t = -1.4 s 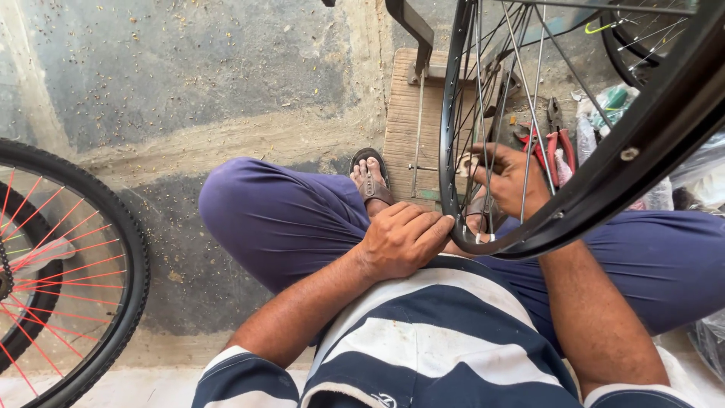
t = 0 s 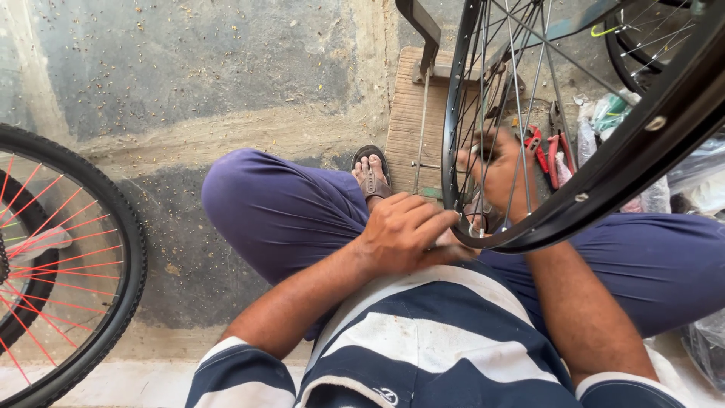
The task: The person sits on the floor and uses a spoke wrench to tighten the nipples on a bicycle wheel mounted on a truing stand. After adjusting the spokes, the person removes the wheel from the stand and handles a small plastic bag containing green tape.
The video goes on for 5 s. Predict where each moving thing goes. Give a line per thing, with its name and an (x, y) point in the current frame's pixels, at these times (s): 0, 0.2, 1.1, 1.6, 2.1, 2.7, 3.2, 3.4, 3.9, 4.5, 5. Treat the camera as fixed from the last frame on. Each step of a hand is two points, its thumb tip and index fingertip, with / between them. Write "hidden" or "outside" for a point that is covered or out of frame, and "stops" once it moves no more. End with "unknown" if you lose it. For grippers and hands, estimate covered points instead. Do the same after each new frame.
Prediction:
black bicycle wheel rim with silver spokes: (563, 116) (564, 115) (561, 118) (559, 118) (560, 118) (563, 118) (534, 109) (555, 110) (560, 111) (556, 115) (555, 116)
small round metal spoke wrench: (473, 154) (499, 134) (504, 136) (499, 136) (493, 138) (454, 160) (452, 150) (453, 149) (452, 147) (458, 148) (458, 152)
left hand: (462, 248)/(457, 212) (483, 259)/(473, 229) (441, 220)/(447, 201) (426, 170)/(427, 166) (430, 162)/(430, 165) (459, 144)/(456, 109) (469, 159)/(460, 110) stops
right hand: (459, 155)/(475, 137) (488, 141)/(504, 121) (489, 141)/(513, 119) (487, 142)/(510, 117) (481, 145)/(503, 117) (455, 170)/(454, 147) (447, 165)/(450, 145) (441, 165)/(446, 137) (456, 160)/(453, 145) (452, 164)/(453, 151) (460, 162)/(455, 151)

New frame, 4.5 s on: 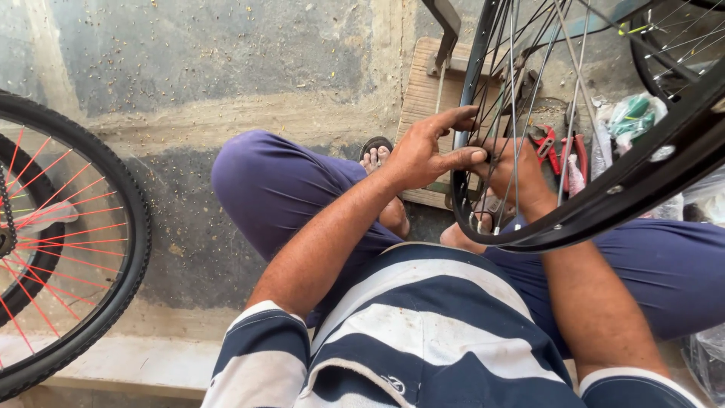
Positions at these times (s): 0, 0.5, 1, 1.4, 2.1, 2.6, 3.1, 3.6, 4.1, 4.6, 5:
small round metal spoke wrench: (470, 145) (470, 149) (467, 148) (471, 165) (469, 168) (463, 167) (467, 149) (466, 151) (467, 154) (468, 158) (519, 146)
left hand: (480, 159)/(475, 105) (482, 160)/(475, 106) (481, 162)/(476, 107) (480, 164)/(477, 109) (481, 162)/(478, 108) (480, 161)/(477, 109) (479, 167)/(474, 113) (482, 166)/(477, 111) (484, 166)/(478, 113) (485, 144)/(477, 107) (505, 254)/(497, 228)
right hand: (463, 161)/(465, 147) (471, 159)/(468, 147) (469, 157)/(462, 144) (471, 171)/(463, 155) (474, 170)/(466, 161) (462, 174)/(468, 157) (472, 156)/(470, 140) (466, 160)/(469, 135) (464, 164)/(480, 164) (475, 161)/(468, 136) (523, 151)/(527, 131)

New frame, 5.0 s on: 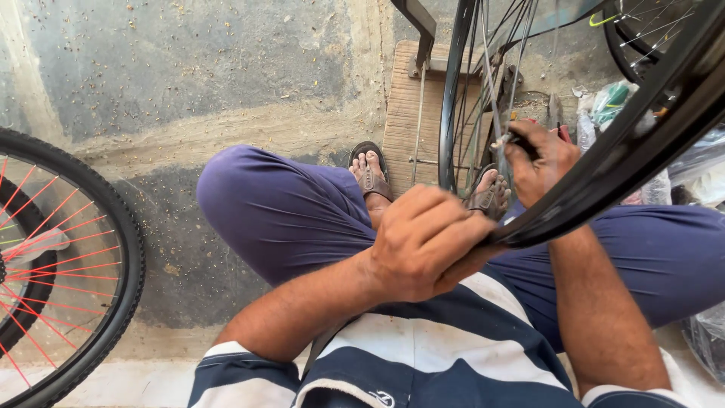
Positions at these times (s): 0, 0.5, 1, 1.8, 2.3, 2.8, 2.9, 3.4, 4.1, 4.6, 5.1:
small round metal spoke wrench: (503, 142) (518, 137) (517, 137) (514, 136) (518, 127) (514, 130) stops
left hand: (493, 251)/(483, 226) (440, 224)/(446, 203) (445, 225)/(451, 201) (414, 204)/(412, 183) (554, 12)/outside (430, 161)/(431, 146) (432, 166)/(432, 156) (429, 165)/(431, 158) (428, 168)/(431, 160) (427, 170)/(431, 160) (447, 218)/(444, 210)
right hand: (507, 145)/(509, 126) (528, 137)/(524, 117) (527, 137)/(525, 120) (521, 136)/(521, 117) (528, 130)/(527, 110) (519, 134)/(520, 113) (520, 136)/(521, 113) (518, 134)/(520, 113) (517, 134)/(518, 115) stops

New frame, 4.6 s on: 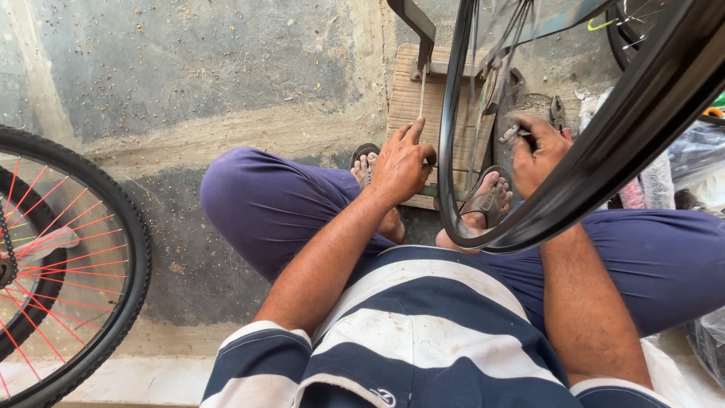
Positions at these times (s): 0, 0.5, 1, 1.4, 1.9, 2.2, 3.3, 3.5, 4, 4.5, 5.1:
black bicycle wheel rim with silver spokes: (555, 116) (555, 115) (555, 117) (554, 103) (555, 103) (573, 102) (549, 121) (553, 118) (552, 122) (550, 121) (551, 113)
small round metal spoke wrench: (510, 134) (510, 134) (501, 141) (466, 156) (464, 161) (468, 166) (458, 161) (477, 142) (453, 167) (446, 165) (499, 127)
left hand: (426, 172)/(431, 162) (444, 221)/(441, 213) (444, 219)/(441, 212) (448, 126)/(452, 104) (470, 133)/(473, 122) (463, 166)/(474, 141) (465, 130)/(455, 87) (469, 141)/(461, 94) (469, 150)/(461, 103) (471, 142)/(459, 91) (445, 224)/(445, 204)
right hand: (514, 137)/(515, 118) (516, 138)/(513, 116) (511, 140)/(505, 127) (479, 157)/(469, 140) (471, 161)/(472, 153) (474, 171)/(473, 158) (456, 155)/(458, 149) (471, 142)/(467, 134) (456, 169)/(458, 157) (448, 170)/(447, 156) (490, 134)/(502, 109)

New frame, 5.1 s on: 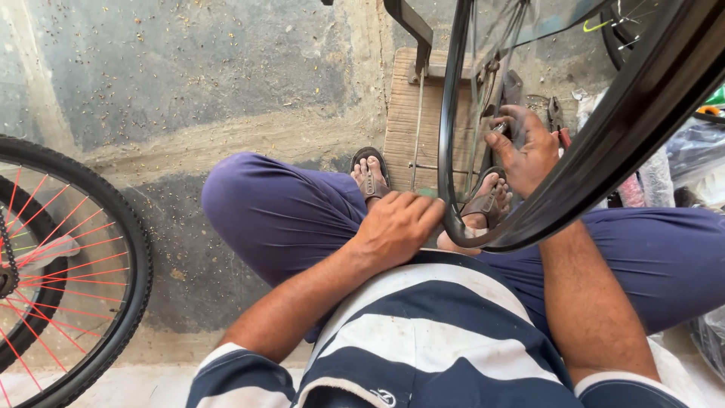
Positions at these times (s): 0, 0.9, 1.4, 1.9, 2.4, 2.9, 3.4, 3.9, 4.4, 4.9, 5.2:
small round metal spoke wrench: (497, 128) (492, 129) (460, 158) (452, 159) (451, 165) (450, 168) (456, 160) (451, 155) (480, 125) (486, 126) (489, 126)
left hand: (446, 225)/(446, 206) (450, 234)/(447, 216) (447, 235)/(446, 214) (443, 235)/(443, 219) (456, 153)/(458, 142) (457, 153)/(456, 141) (464, 166)/(446, 148) (444, 206)/(445, 186) (493, 252)/(480, 224) (439, 232)/(444, 210) (451, 246)/(448, 223)
right hand: (489, 135)/(500, 111) (484, 139)/(498, 112) (464, 165)/(465, 130) (452, 171)/(454, 150) (459, 168)/(458, 148) (453, 171)/(452, 159) (464, 161)/(461, 144) (459, 155)/(458, 142) (488, 128)/(490, 114) (496, 128)/(499, 114) (496, 126)/(499, 114)

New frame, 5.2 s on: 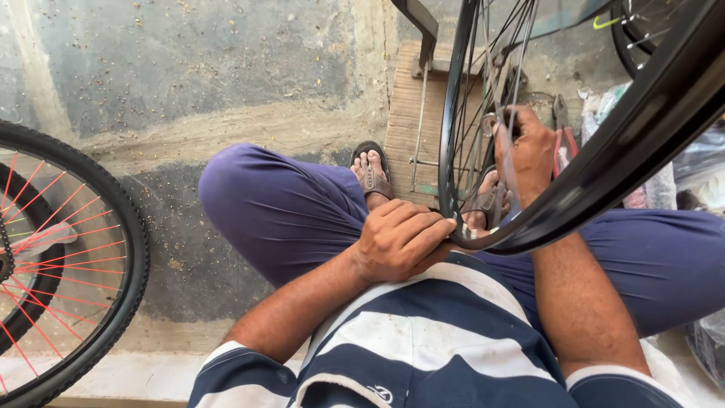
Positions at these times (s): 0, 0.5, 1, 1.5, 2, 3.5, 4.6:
small round metal spoke wrench: (492, 124) (492, 124) (461, 151) (454, 158) (447, 159) (451, 168) (495, 118)
left hand: (449, 245)/(447, 221) (448, 234)/(446, 214) (450, 235)/(448, 215) (458, 244)/(449, 219) (455, 239)/(451, 217) (464, 250)/(458, 225) (436, 226)/(444, 205)
right hand: (499, 124)/(503, 111) (502, 125)/(507, 114) (467, 154)/(464, 137) (453, 164)/(452, 149) (436, 171)/(453, 156) (447, 179)/(443, 162) (487, 126)/(501, 107)

